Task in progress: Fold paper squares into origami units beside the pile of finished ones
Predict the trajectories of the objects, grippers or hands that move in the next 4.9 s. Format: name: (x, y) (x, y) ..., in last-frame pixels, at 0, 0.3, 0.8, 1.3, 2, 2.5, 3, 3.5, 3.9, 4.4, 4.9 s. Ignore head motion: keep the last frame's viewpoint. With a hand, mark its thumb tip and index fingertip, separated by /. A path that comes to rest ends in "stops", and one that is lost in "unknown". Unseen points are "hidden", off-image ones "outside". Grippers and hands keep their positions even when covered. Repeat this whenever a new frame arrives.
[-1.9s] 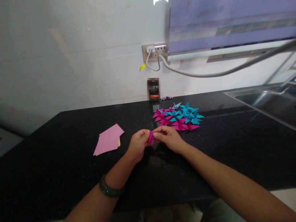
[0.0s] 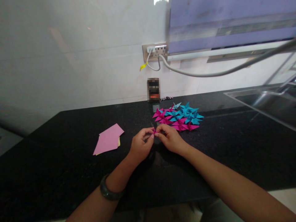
magenta origami crane: (154, 132) (154, 134) (154, 133) (153, 133) (162, 131) (157, 128) (156, 128) (155, 128) (156, 129) stops
left hand: (154, 136)/(154, 133) (154, 136)/(153, 131) (152, 134)/(152, 137) (153, 135)/(153, 136) (166, 135)/(162, 138) (160, 133)/(155, 138) (161, 134)/(159, 135) (158, 131)/(159, 132) (160, 132)/(160, 131) (158, 131)/(159, 134) (156, 130)/(155, 131)
right hand: (156, 134)/(157, 135) (157, 133)/(156, 135) (153, 137)/(152, 135) (154, 137)/(157, 140) (162, 123)/(163, 127) (158, 129)/(161, 125) (159, 130)/(157, 131) (159, 134)/(155, 135) (157, 131)/(159, 127) (158, 130)/(162, 134) (157, 131)/(160, 132)

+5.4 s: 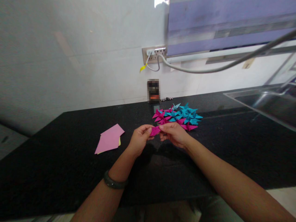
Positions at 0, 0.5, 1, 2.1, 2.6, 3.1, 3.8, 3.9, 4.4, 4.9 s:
magenta origami crane: (155, 131) (154, 129) (153, 129) (154, 128) (154, 128) (154, 130) (152, 134) (152, 134) (152, 135) (153, 137)
left hand: (154, 128)/(154, 128) (153, 129)/(154, 128) (151, 127)/(153, 130) (156, 131)/(154, 130) (156, 131)/(153, 126) (154, 131)/(155, 134) (155, 128)/(152, 134) (155, 128)/(153, 134) (156, 129)/(153, 134) (157, 131)/(156, 137)
right hand: (160, 127)/(159, 133) (157, 128)/(158, 129) (156, 132)/(159, 133) (157, 128)/(158, 130) (156, 129)/(157, 129) (156, 131)/(158, 134) (155, 131)/(155, 130) (155, 132)/(155, 132) (155, 131)/(155, 133) (158, 132)/(154, 131)

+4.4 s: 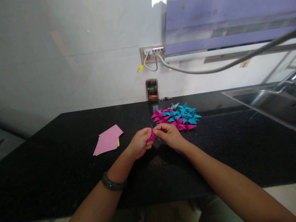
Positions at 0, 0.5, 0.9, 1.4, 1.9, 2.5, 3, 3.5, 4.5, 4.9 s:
magenta origami crane: (151, 136) (152, 137) (152, 137) (152, 134) (152, 131) (155, 132) (157, 130) stops
left hand: (155, 129)/(152, 135) (156, 131)/(155, 137) (157, 132)/(156, 135) (156, 132)/(156, 132) (156, 131)/(154, 132) (158, 135)/(155, 129) (155, 131)/(154, 138) (155, 130)/(152, 137) stops
right hand: (154, 132)/(154, 133) (157, 133)/(153, 131) (158, 132)/(157, 133) (157, 132)/(157, 136) (156, 134)/(157, 138) (155, 127)/(159, 132) (159, 123)/(163, 130) (162, 124)/(164, 128) stops

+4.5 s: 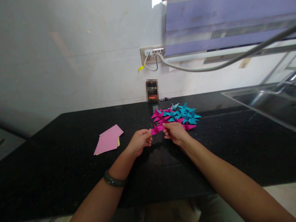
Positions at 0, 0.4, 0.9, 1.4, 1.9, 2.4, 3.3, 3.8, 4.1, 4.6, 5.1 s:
magenta origami crane: (158, 129) (158, 128) (150, 118) (150, 115) (150, 113) (147, 115) stops
light pink paper square: (110, 136) (110, 136) (110, 136) (110, 136) (110, 136) (110, 136) (111, 137) (114, 136) (106, 144) (109, 142) (110, 140)
left hand: (154, 129)/(151, 136) (153, 129)/(151, 136) (146, 120)/(147, 123) unknown
right hand: (163, 124)/(164, 128) (163, 124)/(164, 127) (156, 132)/(158, 136) (157, 134)/(159, 136) (157, 135)/(159, 137) (156, 136)/(158, 140) (154, 139)/(157, 143) stops

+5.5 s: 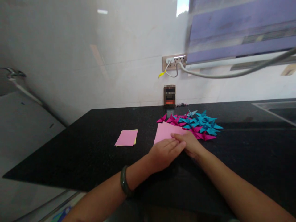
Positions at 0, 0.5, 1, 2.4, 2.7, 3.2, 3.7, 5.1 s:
light pink paper square: (168, 133) (168, 135) (167, 139) (168, 138) (166, 138) (161, 135) (161, 133) (164, 144)
left hand: (177, 154)/(181, 140) (165, 141)/(164, 132) (164, 137)/(162, 134) (166, 140)/(165, 138) (164, 137)/(164, 136) (159, 133)/(160, 130) (161, 137)/(164, 134) (165, 140)/(166, 141)
right hand: (172, 131)/(171, 133) (169, 139)/(168, 137) (169, 139)/(171, 138) (169, 140)/(170, 139) (168, 140)/(168, 138) (174, 132)/(172, 128) (173, 132)/(173, 134) (171, 136)/(171, 138)

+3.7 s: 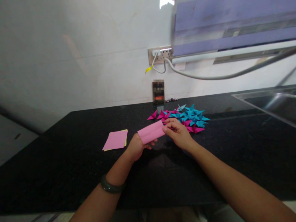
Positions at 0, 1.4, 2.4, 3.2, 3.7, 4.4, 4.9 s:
light pink paper square: (151, 132) (156, 145) (160, 146) (157, 139) (154, 137) (153, 145) (157, 145)
left hand: (153, 135)/(156, 132) (157, 139)/(158, 139) (158, 137)/(160, 140) (155, 134)/(157, 136) (153, 132)/(154, 137) (146, 127)/(145, 131) (155, 133)/(153, 135)
right hand: (164, 129)/(165, 131) (163, 133)/(163, 135) (161, 134)/(160, 129) (155, 138)/(156, 139) (158, 133)/(161, 138) (156, 139)/(158, 145) (158, 136)/(161, 142)

